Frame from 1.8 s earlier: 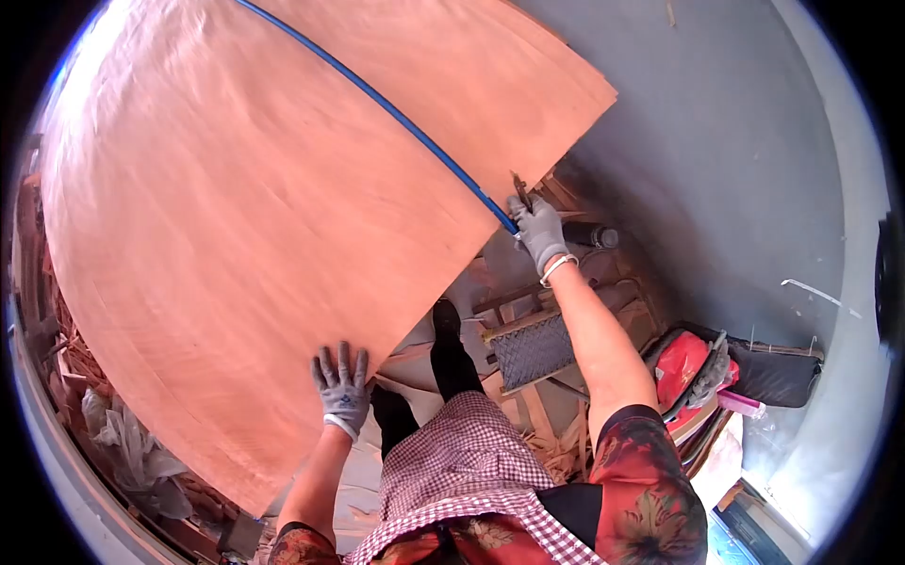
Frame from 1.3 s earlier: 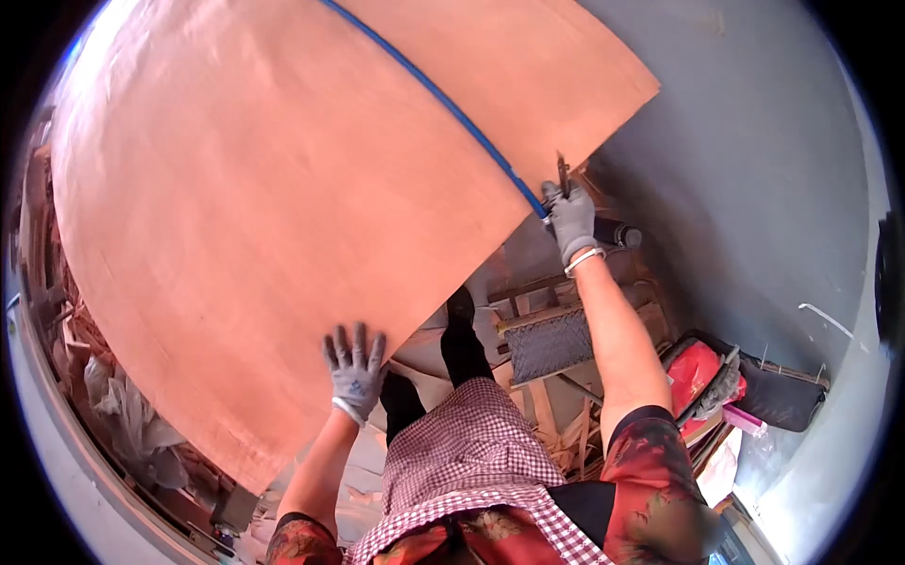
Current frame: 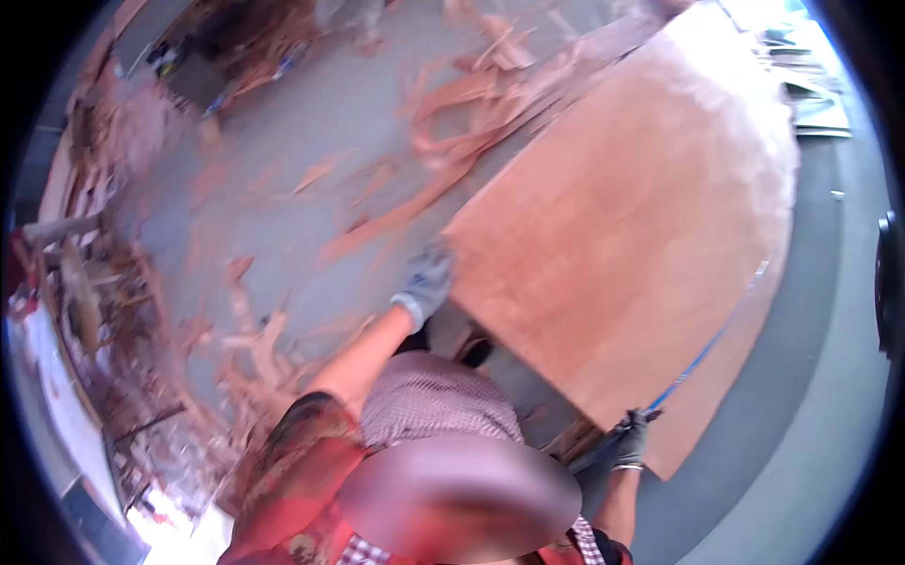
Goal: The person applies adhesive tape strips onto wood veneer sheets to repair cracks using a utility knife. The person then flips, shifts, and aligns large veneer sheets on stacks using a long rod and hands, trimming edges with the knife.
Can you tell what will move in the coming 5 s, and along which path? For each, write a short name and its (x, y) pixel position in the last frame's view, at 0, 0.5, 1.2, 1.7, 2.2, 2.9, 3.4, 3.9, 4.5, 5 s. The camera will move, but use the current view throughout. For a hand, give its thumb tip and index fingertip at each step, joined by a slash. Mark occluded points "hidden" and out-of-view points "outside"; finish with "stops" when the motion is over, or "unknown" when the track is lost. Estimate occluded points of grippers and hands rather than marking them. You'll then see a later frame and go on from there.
long blue rod: (710, 347) (714, 327) (704, 360) (686, 385) (690, 391) (690, 391) (719, 371) (708, 349) (708, 345) (678, 366)
utility knife: (651, 417) (639, 411) (623, 443) (629, 448) (647, 440) (649, 437) (652, 444) (625, 428) (624, 424) (630, 413)
large veneer sheet: (643, 226) (655, 193) (632, 243) (631, 275) (637, 279) (639, 298) (681, 253) (662, 225) (655, 215) (612, 266)
left hand: (447, 276)/(444, 247) (432, 247)/(426, 244) (466, 298)/(469, 294) (551, 326)/(551, 327) (618, 343)/(617, 347) (546, 358)/(533, 358) (574, 351)/(579, 345) (519, 317)/(517, 312) (525, 318)/(526, 312) (537, 315)/(536, 316)
right hand: (639, 408)/(631, 413) (627, 405)/(623, 407) (619, 440)/(614, 442) (623, 447)/(619, 444) (639, 439)/(637, 433) (642, 435)/(640, 428) (646, 443)/(644, 436) (616, 426)/(618, 423) (614, 421)/(617, 418) (622, 409)/(624, 406)

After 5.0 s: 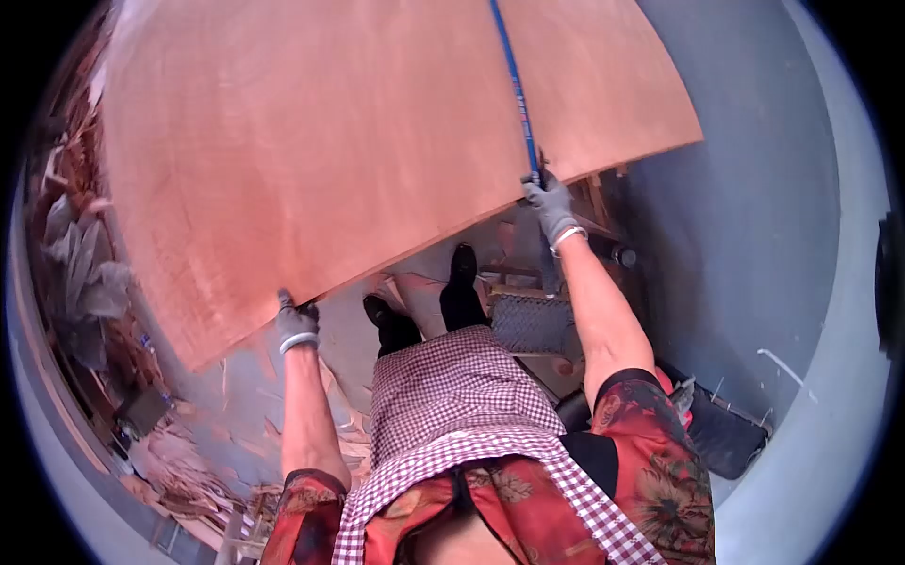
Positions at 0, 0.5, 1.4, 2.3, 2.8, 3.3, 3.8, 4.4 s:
long blue rod: (506, 49) (506, 54) (501, 58) (494, 16) (482, 21) outside (126, 154) (54, 205)
utility knife: (543, 171) (535, 168) (531, 170) (546, 150) (540, 158) (491, 172) (262, 305) (136, 283)
large veneer sheet: (353, 92) (372, 76) (362, 86) (273, 151) (286, 126) (120, 44) stops
left hand: (278, 290)/(290, 281) (274, 289)/(288, 294) (281, 292)/(291, 301) (281, 297)/(288, 303) (281, 309)/(295, 314) (294, 426)/(292, 419) (238, 433)/(239, 426) (275, 479)/(281, 475)
right hand: (523, 183)/(524, 177) (521, 175)/(520, 176) (519, 174)/(520, 177) (532, 166)/(532, 161) (525, 176)/(526, 165) (469, 178)/(479, 191) (253, 297)/(278, 313) (137, 289)/(151, 299)

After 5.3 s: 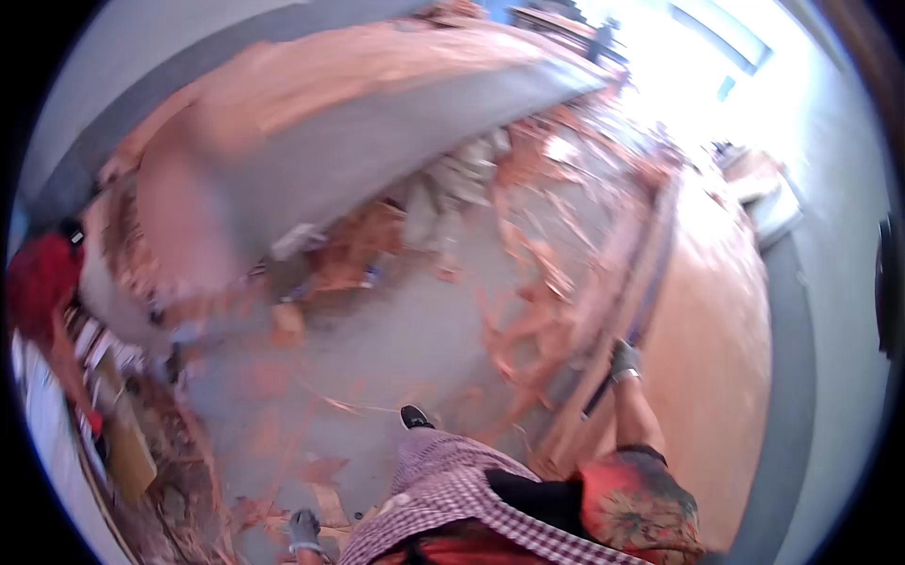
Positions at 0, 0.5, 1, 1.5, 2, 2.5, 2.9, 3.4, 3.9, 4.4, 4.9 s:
long blue rod: (652, 282) (449, 119) (257, 128) (214, 127) (225, 107) (249, 84) (263, 66) (245, 69) (244, 68) (247, 77) (260, 65)
utility knife: (579, 288) (450, 176) (238, 180) (217, 150) (233, 135) (227, 105) (223, 80) (215, 87) (209, 97) (233, 114) (221, 77)
split veneer sheet: (368, 68) (368, 68) (368, 68) (368, 68) (368, 68) (242, 77) (241, 69) (247, 68) (243, 69) (250, 81) (243, 68)
left hand: (306, 504)/(311, 505) (270, 458)/(275, 458) (180, 359)/(184, 361) (154, 202)/(155, 204) (167, 160)/(166, 165) (192, 135)/(191, 139) (188, 136)/(189, 138) (180, 132)/(179, 131) (190, 123)/(190, 123) (197, 124)/(197, 125) (191, 135)/(191, 134)
right hand: (617, 337)/(618, 341) (431, 179)/(435, 188) (231, 188)/(228, 195) (210, 154)/(207, 159) (225, 139)/(226, 144) (219, 110)/(223, 113) (217, 84)/(220, 87) (211, 91)/(214, 93) (205, 98)/(208, 101) (227, 115)/(229, 120) (213, 82)/(219, 81)

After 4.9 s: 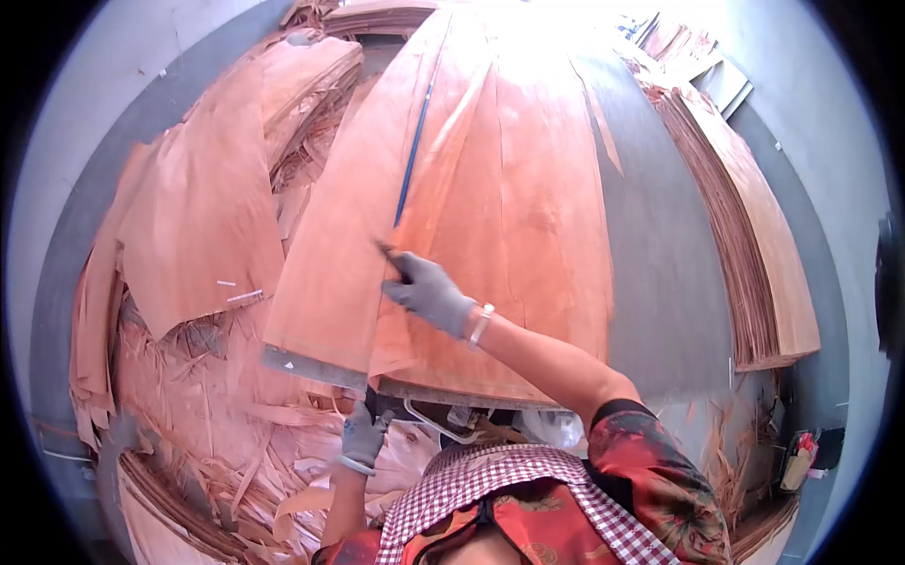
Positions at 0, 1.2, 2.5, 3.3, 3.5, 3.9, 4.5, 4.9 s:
long blue rod: (409, 169) (303, 391) (667, 451) (680, 256) (686, 266) (648, 277) (626, 274) (627, 233)
utility knife: (393, 257) (404, 252) (685, 399) (686, 396) (693, 404) (657, 446) (645, 392) (680, 356)
split veneer sheet: (410, 198) (396, 157) (518, 202) (557, 203) (566, 205) (539, 206) (536, 236) (561, 205)
left hand: (389, 414)/(368, 408) (344, 349)/(396, 390) (411, 405)/(412, 398) (419, 339)/(412, 337) (423, 336)/(419, 336) (426, 336)/(427, 338) (443, 351)/(438, 346) (434, 351)/(426, 343)
right hand: (389, 286)/(389, 269) (370, 283)/(370, 298) (673, 403)/(666, 394) (676, 397)/(677, 398) (679, 409)/(680, 410) (648, 453)/(649, 453) (648, 402)/(646, 389) (679, 369)/(679, 358)

